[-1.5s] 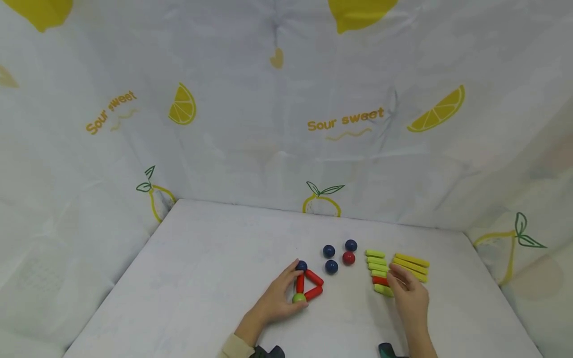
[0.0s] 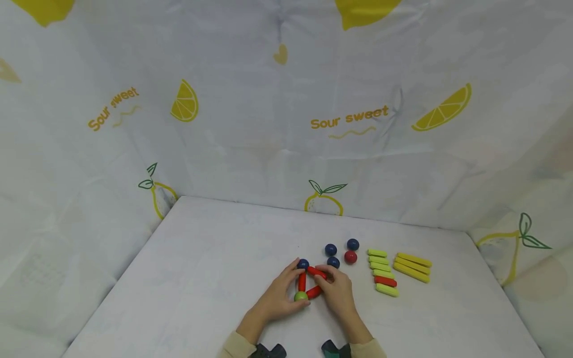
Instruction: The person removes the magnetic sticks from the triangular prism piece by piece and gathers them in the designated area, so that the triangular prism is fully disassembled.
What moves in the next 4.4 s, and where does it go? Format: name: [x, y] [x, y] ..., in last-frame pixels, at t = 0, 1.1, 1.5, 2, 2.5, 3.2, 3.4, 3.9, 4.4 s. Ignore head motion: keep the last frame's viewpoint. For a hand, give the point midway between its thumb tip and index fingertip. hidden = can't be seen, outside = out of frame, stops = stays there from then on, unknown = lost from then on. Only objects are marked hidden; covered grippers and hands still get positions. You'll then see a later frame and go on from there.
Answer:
short red magnetic stick: [317, 273] [378, 290] [388, 297] stops
right hand: [322, 273] [385, 288] [397, 295] [403, 297] [404, 292] [332, 285] [324, 285] [323, 291] [327, 290]

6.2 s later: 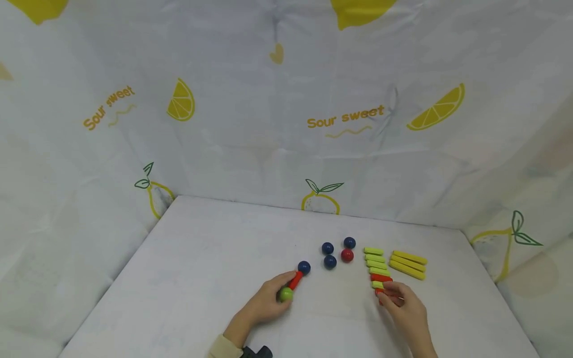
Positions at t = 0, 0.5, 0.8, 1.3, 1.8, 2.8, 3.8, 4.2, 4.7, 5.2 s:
short red magnetic stick: [295, 280] [296, 287] [296, 288] [297, 287] [298, 286] [295, 287] [300, 289] [301, 291] [347, 292] [394, 314]
dark blue magnetic ball: [304, 267] [309, 279] [309, 279] [313, 283] [314, 282] [346, 270] stops
right hand: [387, 292] [325, 285] [316, 281] [318, 284] [318, 282] [354, 270] [312, 290] [312, 292] [359, 292] [406, 317]

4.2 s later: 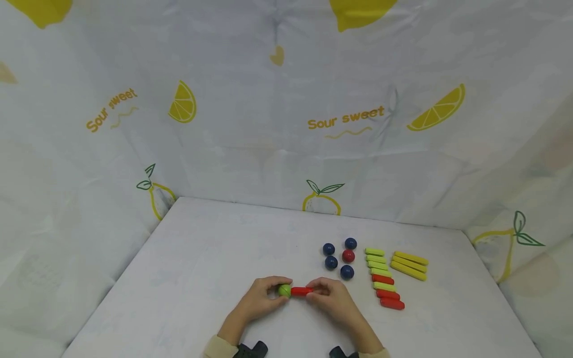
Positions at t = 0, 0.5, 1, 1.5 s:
short red magnetic stick: [302, 291] [348, 293] [395, 315] hidden
right hand: [313, 293] [360, 293] [408, 318] unknown

